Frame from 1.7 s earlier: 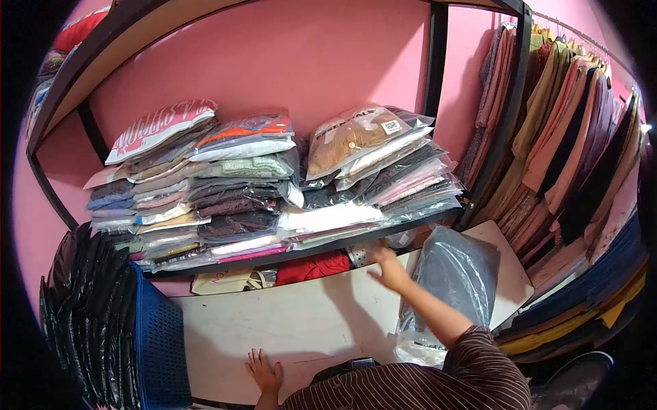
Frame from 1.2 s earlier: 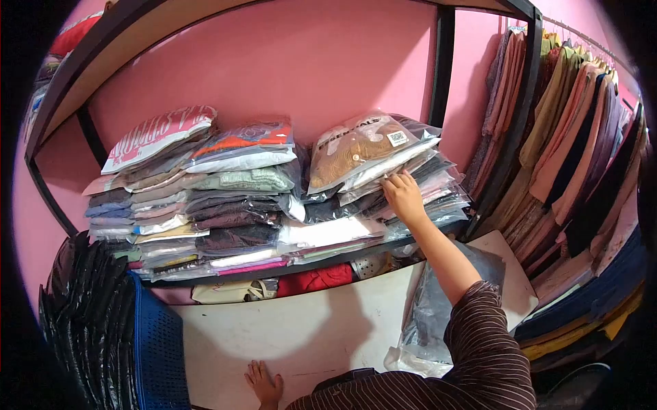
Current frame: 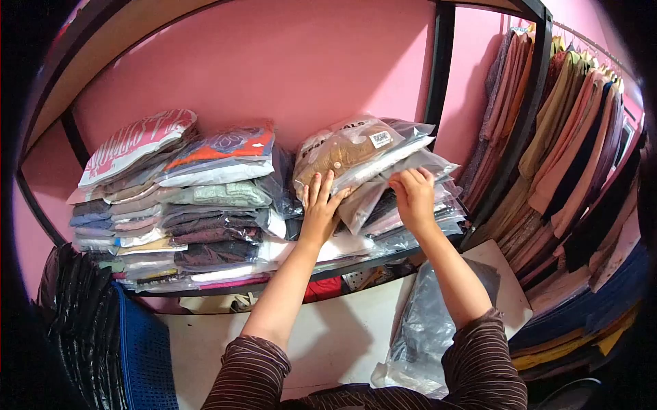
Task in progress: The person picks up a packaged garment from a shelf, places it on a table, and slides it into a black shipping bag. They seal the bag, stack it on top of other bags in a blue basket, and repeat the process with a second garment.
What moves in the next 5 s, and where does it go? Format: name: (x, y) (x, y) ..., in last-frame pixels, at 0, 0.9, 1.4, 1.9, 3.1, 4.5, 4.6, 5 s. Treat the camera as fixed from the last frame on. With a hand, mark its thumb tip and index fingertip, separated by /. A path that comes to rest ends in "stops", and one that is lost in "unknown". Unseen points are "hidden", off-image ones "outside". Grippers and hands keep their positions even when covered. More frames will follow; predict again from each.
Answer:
brown garment in clear packaging: (388, 187) (316, 364) (315, 382) (314, 376) (316, 368) (317, 381) stops
left hand: (335, 209)/(348, 190) (274, 393)/(278, 379) (281, 406)/(285, 399) (280, 379)/(279, 380) (312, 388)/(304, 369) (312, 378)/(300, 358) (314, 387)/(304, 367) (322, 395)/(316, 375)
right hand: (393, 184)/(393, 184) (365, 375)/(368, 360) (369, 396)/(364, 391) (353, 375)/(362, 375) unknown

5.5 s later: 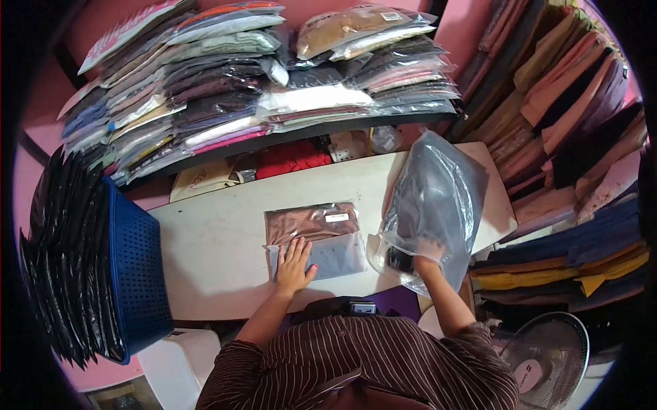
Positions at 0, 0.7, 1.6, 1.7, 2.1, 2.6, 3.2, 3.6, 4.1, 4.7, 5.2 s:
brown garment in clear packaging: (315, 241) (295, 262) (295, 262) (295, 262) (294, 259) (287, 245) (263, 249) (271, 250) (257, 255) (245, 273) (253, 282)
black shipping bag: (400, 259) (349, 254) (145, 254) (133, 271) (190, 268) (214, 289) (215, 286) (212, 287) (210, 280) (218, 269) (221, 230)
left hand: (315, 268)/(309, 243) (313, 250)/(317, 231) (90, 277)/(91, 283) (92, 278)/(89, 272) (229, 255)/(218, 237) (282, 286)/(257, 266) (312, 265)/(308, 249) (271, 303)/(257, 292) (237, 270)/(234, 269) (231, 252)/(232, 255) (256, 262)/(252, 258)
right hand: (419, 249)/(421, 243) (327, 210)/(324, 210) (406, 241)/(402, 224) (414, 237)/(409, 222) (323, 261)/(307, 228) (324, 251)/(305, 203) (324, 273)/(309, 238) (330, 266)/(321, 239) (324, 258)/(311, 234) (305, 274)/(281, 261) (291, 269)/(279, 252)

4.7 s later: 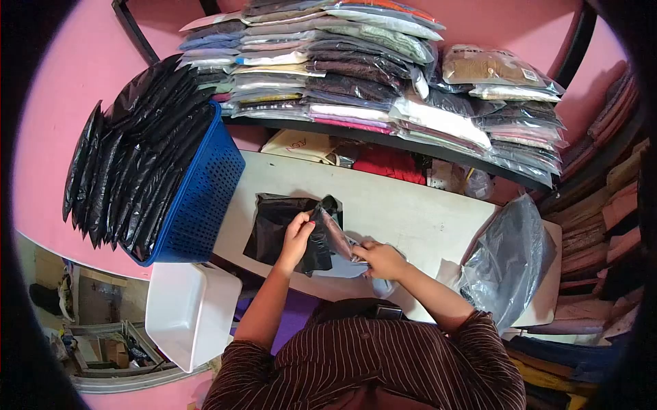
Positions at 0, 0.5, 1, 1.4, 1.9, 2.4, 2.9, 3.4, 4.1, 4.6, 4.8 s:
brown garment in clear packaging: (344, 246) (349, 257) (344, 265) (334, 254) hidden hidden hidden hidden hidden hidden hidden
black shipping bag: (289, 232) (313, 199) (330, 203) (325, 207) (331, 218) (338, 218) (336, 227) (357, 248) (393, 209) (404, 163) (403, 196)
left hand: (313, 223)/(312, 225) (332, 241)/(331, 237) (311, 226)/(305, 223) (312, 244)/(314, 236) (330, 259)/(327, 252) (349, 232)/(346, 209) (356, 248)/(347, 223) (376, 208)/(370, 197) (341, 153)/(344, 154) (345, 108)/(347, 108) (319, 182)/(325, 180)
right hand: (367, 273)/(353, 251) (358, 263)/(354, 243) (345, 249)/(352, 243) (337, 228)/(341, 203) (379, 260)/(384, 249) (372, 283)/(374, 274) (372, 279)/(373, 274) (404, 276)/(405, 273) (460, 228)/(463, 225) (477, 150)/(484, 152) (468, 231)/(473, 223)

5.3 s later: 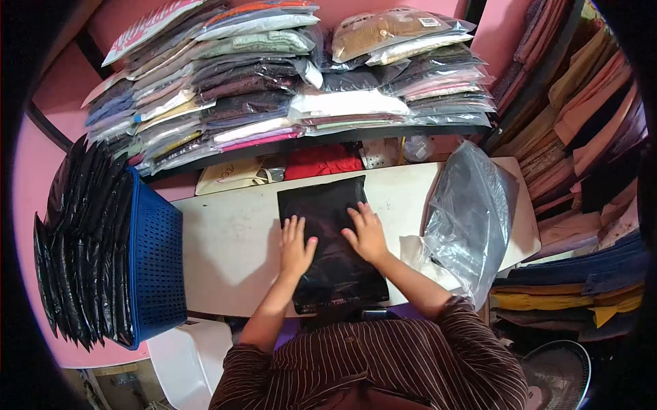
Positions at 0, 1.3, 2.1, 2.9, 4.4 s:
left hand: (315, 239)/(301, 219) (331, 247)/(317, 222) (317, 208)/(302, 190) (324, 251)/(311, 227) (294, 300)/(307, 283)
right hand: (345, 231)/(351, 213) (334, 245)/(339, 220) (330, 199)/(337, 180) (339, 246)/(344, 221) (383, 283)/(371, 278)

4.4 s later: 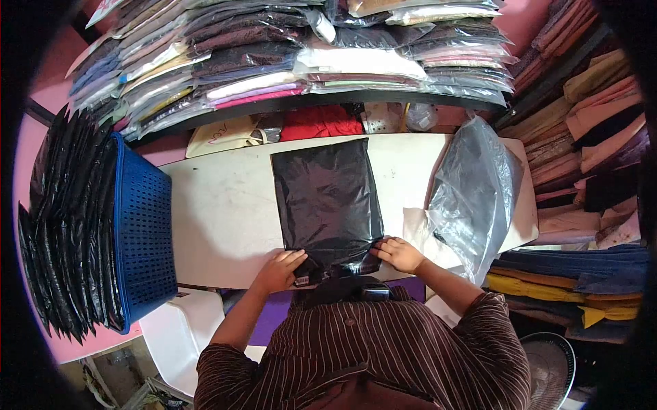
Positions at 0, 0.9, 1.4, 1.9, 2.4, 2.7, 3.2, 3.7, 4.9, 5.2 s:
black shipping bag: (327, 210) (327, 202) (327, 200) (325, 198) (327, 199) (326, 196) (327, 191) (315, 192) (57, 152) (62, 149)
left hand: (290, 272)/(305, 254) (297, 261)/(297, 256) (286, 248)/(287, 249) (287, 243)/(283, 240) (317, 256)/(320, 238) (301, 254)/(306, 236) (298, 248)/(301, 233) (280, 246)/(282, 241) unknown
right hand: (385, 257)/(372, 251) (384, 249)/(384, 243) (378, 234)/(383, 230) (373, 221)/(379, 218) (351, 253)/(350, 240) (366, 245)/(359, 230) (363, 249)/(358, 229) (368, 235)/(364, 222) (35, 205)/(28, 182) (40, 195)/(27, 188)

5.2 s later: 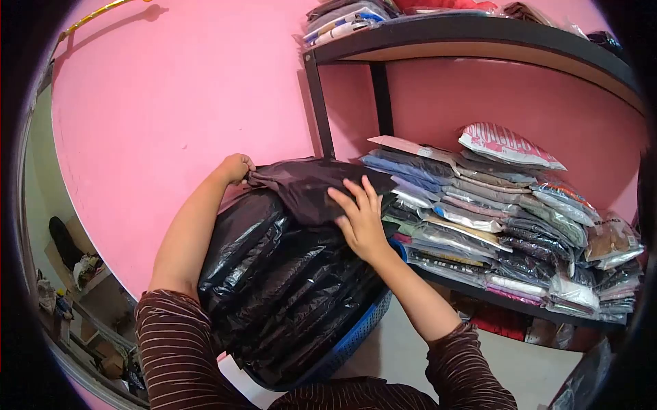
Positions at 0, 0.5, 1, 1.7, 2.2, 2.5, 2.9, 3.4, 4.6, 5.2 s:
black shipping bag: (318, 189) (326, 178) (308, 171) stops
left hand: (244, 169)/(252, 171) (295, 189)/(280, 165) (372, 278)/(366, 201) (480, 371)/(468, 343) outside/(440, 377) outside/(439, 376) outside/(435, 376) outside/(434, 378) outside/(432, 377) (594, 320)/(603, 303)
right hand: (336, 219)/(331, 193) (320, 210)/(314, 186) (419, 300)/(422, 275) (535, 402)/(537, 394) outside/(520, 399) outside/(519, 395) (543, 363)/(550, 350) (567, 317)/(575, 302) (613, 299)/(615, 287) (618, 299)/(620, 290)

